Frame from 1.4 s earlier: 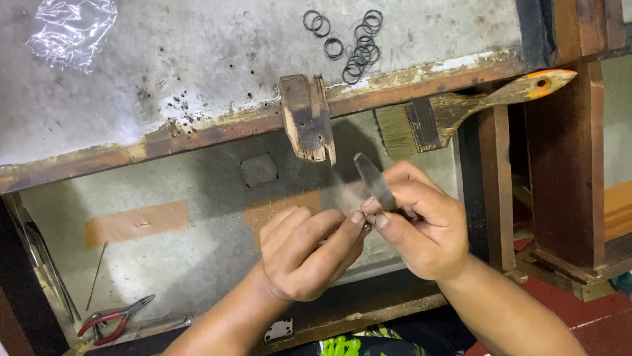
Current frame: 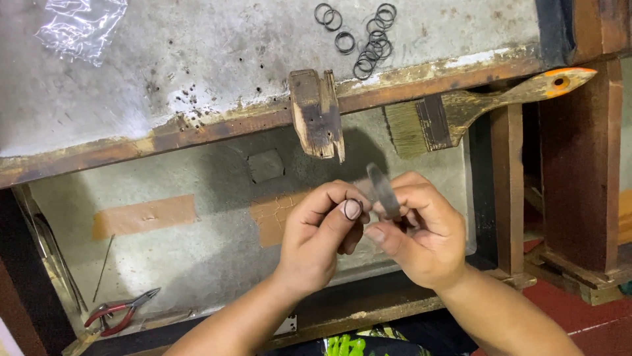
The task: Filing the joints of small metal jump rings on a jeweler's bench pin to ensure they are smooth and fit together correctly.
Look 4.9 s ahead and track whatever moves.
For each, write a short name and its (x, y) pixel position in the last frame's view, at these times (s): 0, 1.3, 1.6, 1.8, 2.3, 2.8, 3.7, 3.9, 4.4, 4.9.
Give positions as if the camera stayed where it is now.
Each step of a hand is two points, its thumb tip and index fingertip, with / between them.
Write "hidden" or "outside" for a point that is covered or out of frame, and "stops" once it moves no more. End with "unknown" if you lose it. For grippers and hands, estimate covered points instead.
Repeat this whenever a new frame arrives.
flat metal hand file: (384, 193) (373, 160) (373, 158) (363, 148) (378, 172) (375, 188) (376, 181) (377, 182) (373, 184) (366, 152)
small dark metal jump ring: (352, 209) (358, 197) (352, 197) (344, 178) (340, 177) (337, 172) (341, 173) (340, 171) (340, 172) (346, 187)
left hand: (353, 206)/(363, 212) (359, 194)/(370, 191) (354, 194)/(360, 194) (347, 177)/(347, 188) (343, 176)/(334, 185) (340, 172)/(335, 179) (346, 171)/(348, 174) (341, 175)/(350, 181) (340, 179)/(347, 183) (349, 191)/(355, 197)
right hand: (373, 228)/(381, 210) (368, 206)/(383, 193) (369, 201)/(382, 188) (388, 194)/(383, 184) (418, 214)/(414, 198) (412, 223)/(403, 205) (409, 223)/(406, 197) (413, 223)/(408, 197) (411, 218)/(405, 196) (375, 196)/(370, 176)

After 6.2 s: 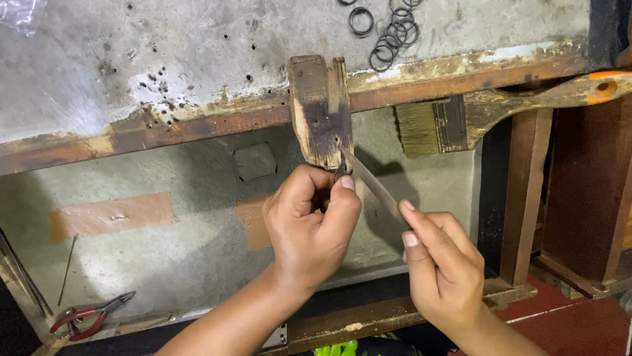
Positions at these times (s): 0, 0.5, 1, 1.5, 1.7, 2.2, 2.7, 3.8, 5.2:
flat metal hand file: (378, 189) (351, 166) (333, 143) (335, 128) (353, 165) (345, 131) (459, 195) (506, 296) (399, 267)
small dark metal jump ring: (343, 175) (341, 175) (341, 173) (340, 172) (342, 175) (341, 172) (386, 255) outside (381, 297)
left hand: (343, 181)/(336, 201) (341, 181)/(329, 205) (343, 177)/(327, 201) (341, 179)/(326, 201) (342, 181)/(329, 201) (342, 178)/(328, 201) (384, 260)/(390, 268) outside (372, 300)/(377, 296)
right hand: (410, 237)/(407, 208) (403, 211)/(388, 192) (392, 194)/(374, 174) (390, 188)/(381, 165) (396, 214)/(390, 194) (388, 192)/(385, 169) (402, 263)/(398, 244) (433, 351)/(434, 341) (388, 289)/(381, 283)

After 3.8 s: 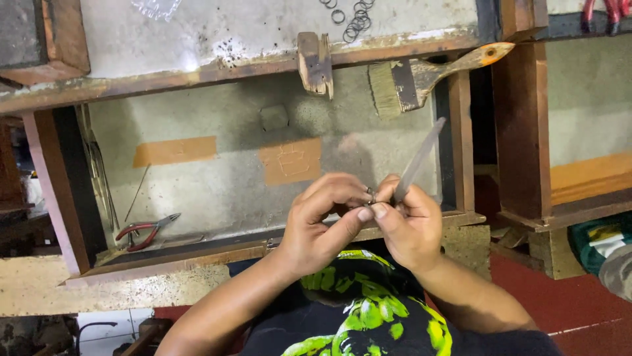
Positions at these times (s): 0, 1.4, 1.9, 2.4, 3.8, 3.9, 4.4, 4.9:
flat metal hand file: (418, 161) (361, 164) (372, 154) (385, 173) (379, 177) (375, 180) (363, 176) (348, 180)
small dark metal jump ring: (369, 201) (349, 180) (351, 180) (353, 191) (355, 190) (358, 190) (355, 187) (350, 194)
left hand: (369, 210)/(369, 199) (341, 176)/(346, 179) (346, 181)/(346, 174) (348, 191)/(351, 180) (356, 193)/(357, 179) (353, 186)/(358, 180) (353, 184)/(358, 183) (346, 200)/(349, 201)
right hand: (377, 201)/(380, 202) (354, 178)/(350, 175) (359, 174)/(356, 173) (359, 189)/(359, 189) (364, 188)/(361, 189) (364, 188)/(358, 189) (361, 182)/(354, 184) (358, 188)/(354, 188)

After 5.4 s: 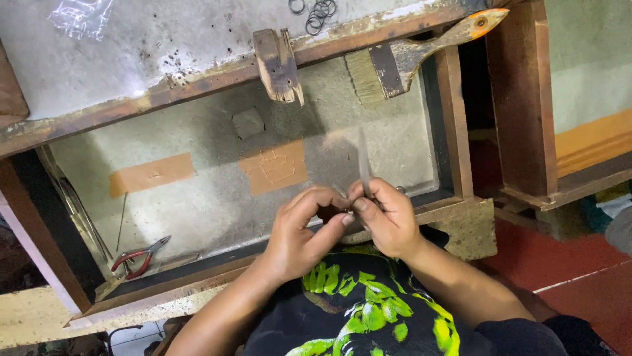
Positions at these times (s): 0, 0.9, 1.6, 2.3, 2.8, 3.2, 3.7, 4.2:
flat metal hand file: (364, 168) (407, 215) (389, 197) (345, 135) (324, 125) (317, 126) (305, 107) (291, 94)
small dark metal jump ring: (351, 211) (370, 230) (359, 206) (301, 120) (295, 112) stops
left hand: (350, 215)/(344, 203) (363, 243)/(368, 231) (357, 204)/(357, 194) (300, 121)/(302, 120) (295, 111)/(294, 114) stops
right hand: (360, 195)/(350, 199) (378, 226)/(366, 223) (370, 209)/(363, 205) (371, 177)/(368, 149) (356, 168)/(345, 147) (351, 167)/(339, 148) (342, 148)/(328, 130) (329, 132)/(314, 111)

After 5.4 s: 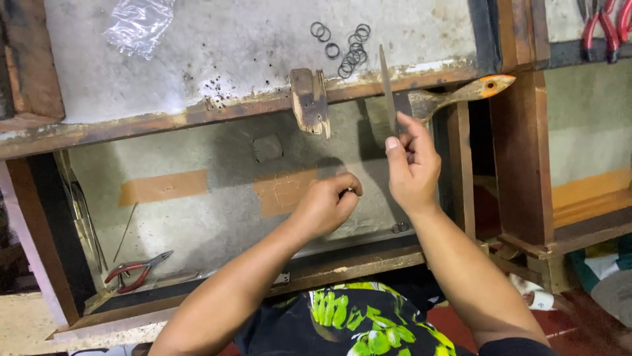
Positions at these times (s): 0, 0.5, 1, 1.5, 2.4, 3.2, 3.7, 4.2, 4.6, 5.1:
flat metal hand file: (388, 91) (374, 104) (381, 102) (370, 112) (364, 116) (361, 119) stops
small dark metal jump ring: (351, 191) (360, 197) stops
left hand: (353, 193)/(362, 194) (359, 197)/(364, 193) (367, 198)/(367, 194) (366, 198)/(365, 189) (363, 195)/(365, 191) stops
right hand: (395, 139)/(401, 117) (383, 147)/(389, 126) (387, 146)/(392, 126) (379, 150)/(383, 131) (375, 155)/(377, 137) (373, 155)/(365, 149) stops

